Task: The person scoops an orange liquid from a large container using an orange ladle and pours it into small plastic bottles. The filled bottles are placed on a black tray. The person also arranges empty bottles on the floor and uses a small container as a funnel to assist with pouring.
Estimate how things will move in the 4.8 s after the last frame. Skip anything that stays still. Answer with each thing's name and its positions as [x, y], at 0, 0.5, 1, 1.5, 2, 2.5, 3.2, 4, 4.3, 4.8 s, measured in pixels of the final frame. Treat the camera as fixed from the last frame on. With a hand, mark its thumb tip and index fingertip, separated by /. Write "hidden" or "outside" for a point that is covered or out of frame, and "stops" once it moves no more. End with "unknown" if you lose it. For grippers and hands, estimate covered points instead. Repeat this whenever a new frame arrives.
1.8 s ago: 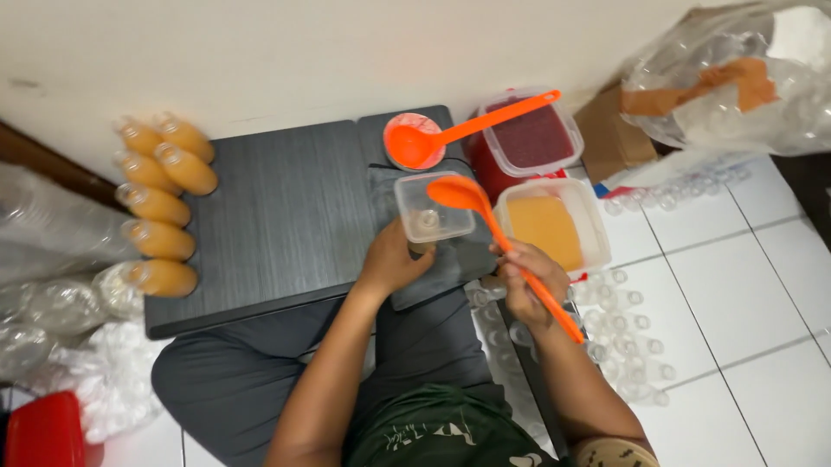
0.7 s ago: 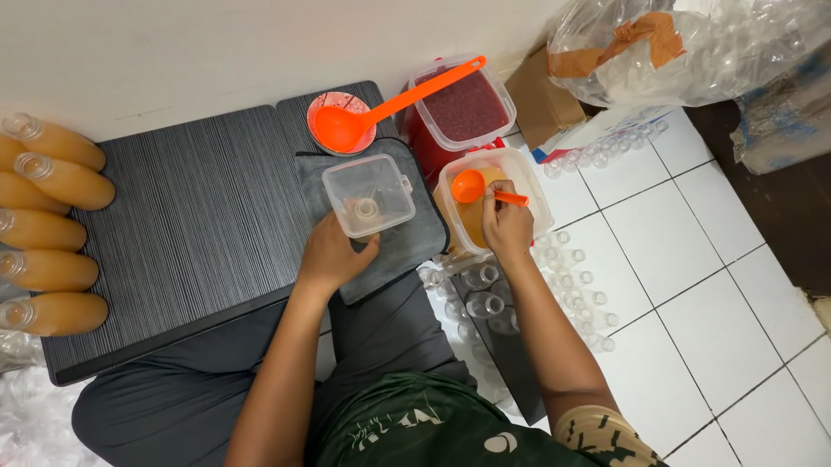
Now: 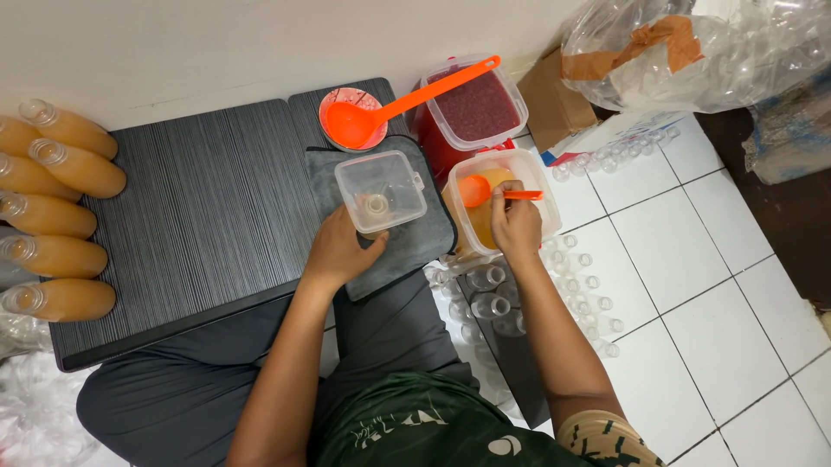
orange plastic ladle: [496, 193] [507, 197] [533, 195] [465, 208] [446, 219] [438, 223] [453, 218] [500, 204] [492, 203] [485, 203]
right hand: [497, 191]/[499, 193] [515, 190]/[512, 198] [547, 191]/[539, 195] [479, 212]/[478, 208] [454, 229]/[455, 222] [447, 241]/[446, 232] [466, 256]/[459, 239] [498, 203]/[501, 201] [490, 200]/[489, 199] [481, 204]/[482, 201]

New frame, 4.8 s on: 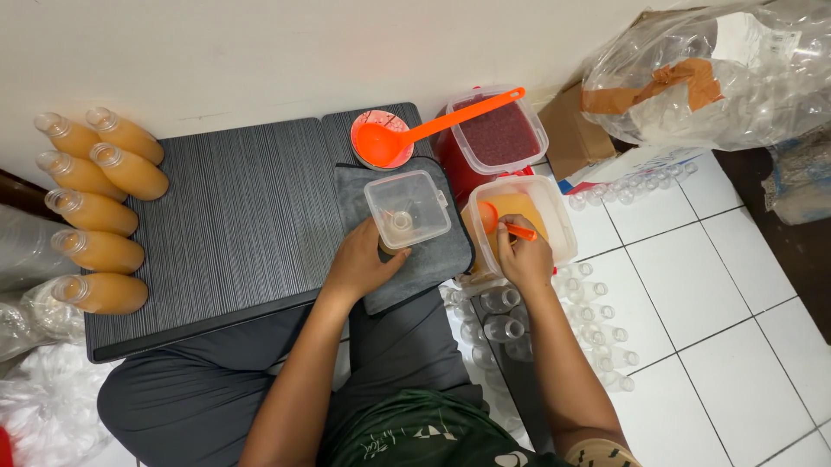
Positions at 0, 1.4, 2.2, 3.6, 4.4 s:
orange plastic ladle: [504, 224] [518, 229] [538, 236] [472, 228] [460, 240]
right hand: [501, 225]/[501, 223] [520, 223]/[519, 227] [547, 232]/[541, 234] [482, 234]/[473, 225] [464, 247]/[459, 237]

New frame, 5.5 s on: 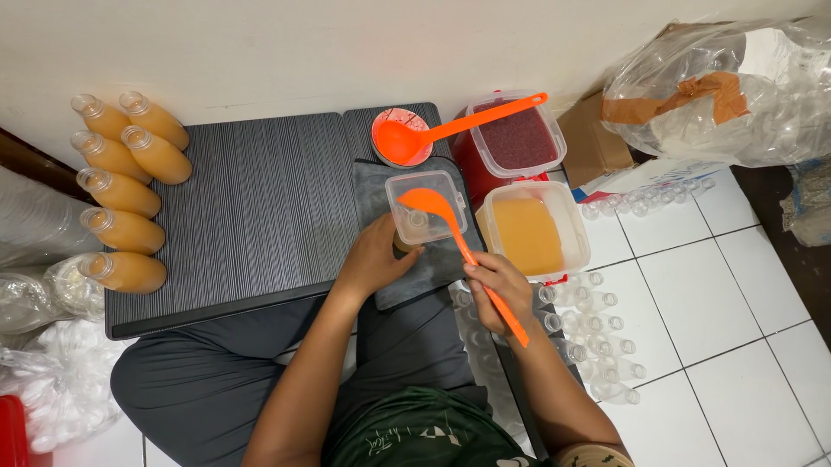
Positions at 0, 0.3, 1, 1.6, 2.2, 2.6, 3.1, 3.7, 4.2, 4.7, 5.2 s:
orange plastic ladle: [465, 252] [546, 229] [537, 241] [536, 239] [555, 240] [564, 230] [495, 234] [475, 247] [497, 246] [566, 236] [550, 241]
right hand: [474, 279]/[464, 268] [549, 266]/[549, 237] [532, 251]/[536, 237] [541, 249]/[539, 238] [564, 252]/[557, 237] [586, 249]/[569, 225] [513, 258]/[501, 233] [486, 276]/[477, 255] [513, 282]/[506, 257] [569, 256]/[570, 238] [551, 252]/[552, 239]

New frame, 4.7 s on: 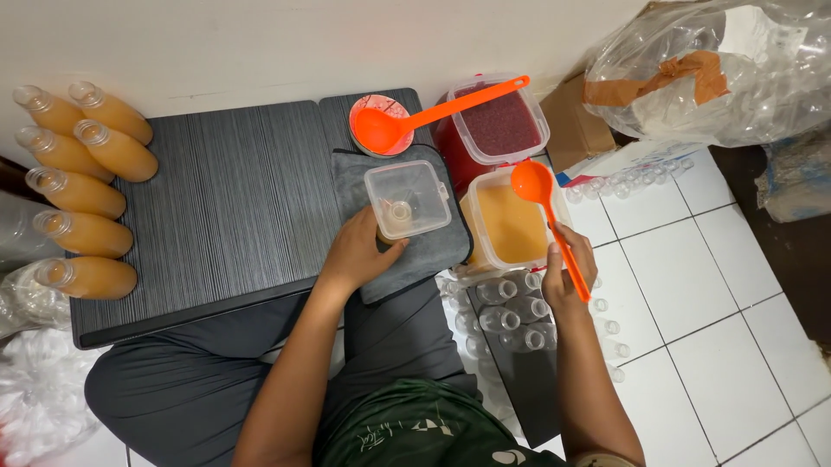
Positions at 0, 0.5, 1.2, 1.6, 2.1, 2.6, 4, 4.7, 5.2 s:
orange plastic ladle: [552, 223] [536, 229] [522, 228] [534, 228] [556, 216] [489, 221] [459, 250] [543, 221] [530, 228]
right hand: [555, 244]/[556, 226] [537, 239]/[538, 227] [528, 236]/[526, 225] [546, 236]/[537, 224] [576, 225]/[560, 208] [504, 238]/[492, 217] [469, 278]/[457, 264] [547, 243]/[543, 225] [531, 239]/[530, 227]

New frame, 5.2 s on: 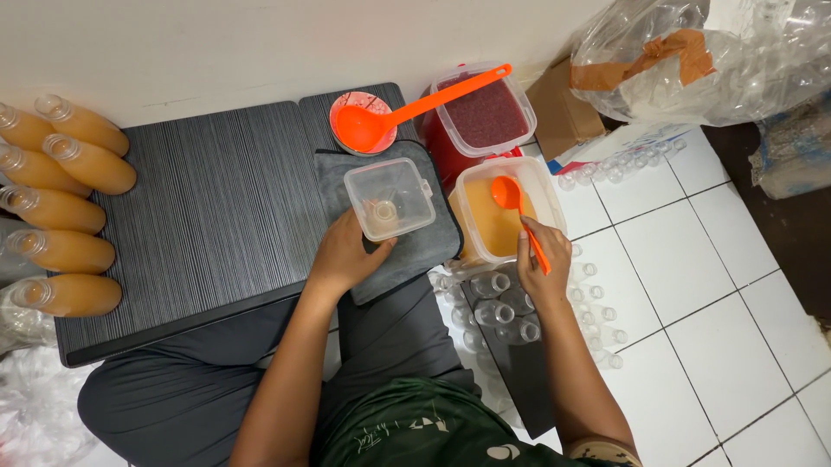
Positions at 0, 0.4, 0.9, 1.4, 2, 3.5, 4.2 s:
orange plastic ladle: [522, 221] [515, 223] [525, 223] [545, 206] [451, 236] [503, 227] [519, 222]
right hand: [524, 231]/[521, 220] [519, 230]/[518, 221] [539, 226]/[527, 219] [569, 214]/[549, 197] [460, 264]/[455, 242] [508, 258]/[501, 247] [520, 231]/[517, 222]

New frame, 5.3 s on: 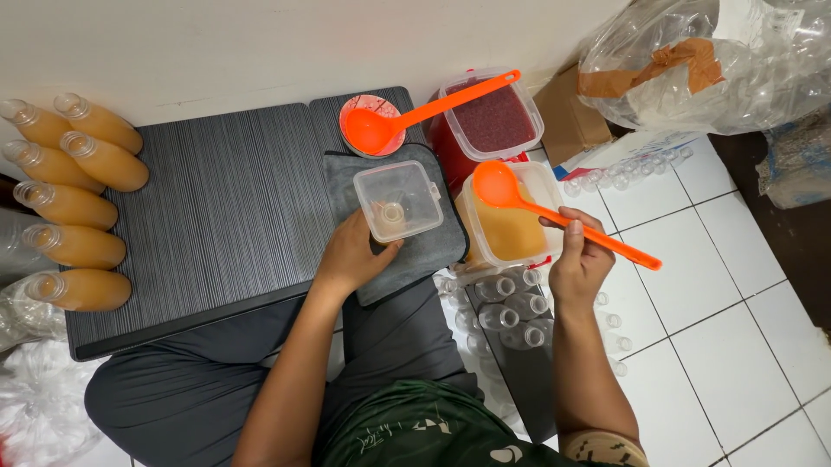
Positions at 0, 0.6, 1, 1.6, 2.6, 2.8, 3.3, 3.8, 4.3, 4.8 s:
orange plastic ladle: [554, 218] [480, 226] [455, 239] [450, 249] [553, 221] [537, 221] [520, 224] [525, 229] [549, 216] [496, 220]
right hand: [575, 221]/[559, 208] [495, 239]/[488, 224] [457, 259]/[456, 246] [460, 264]/[447, 266] [558, 233]/[560, 220] [540, 232]/[541, 224] [522, 232]/[521, 226] [532, 229]/[529, 225] [566, 215]/[555, 209] [510, 227]/[504, 215]

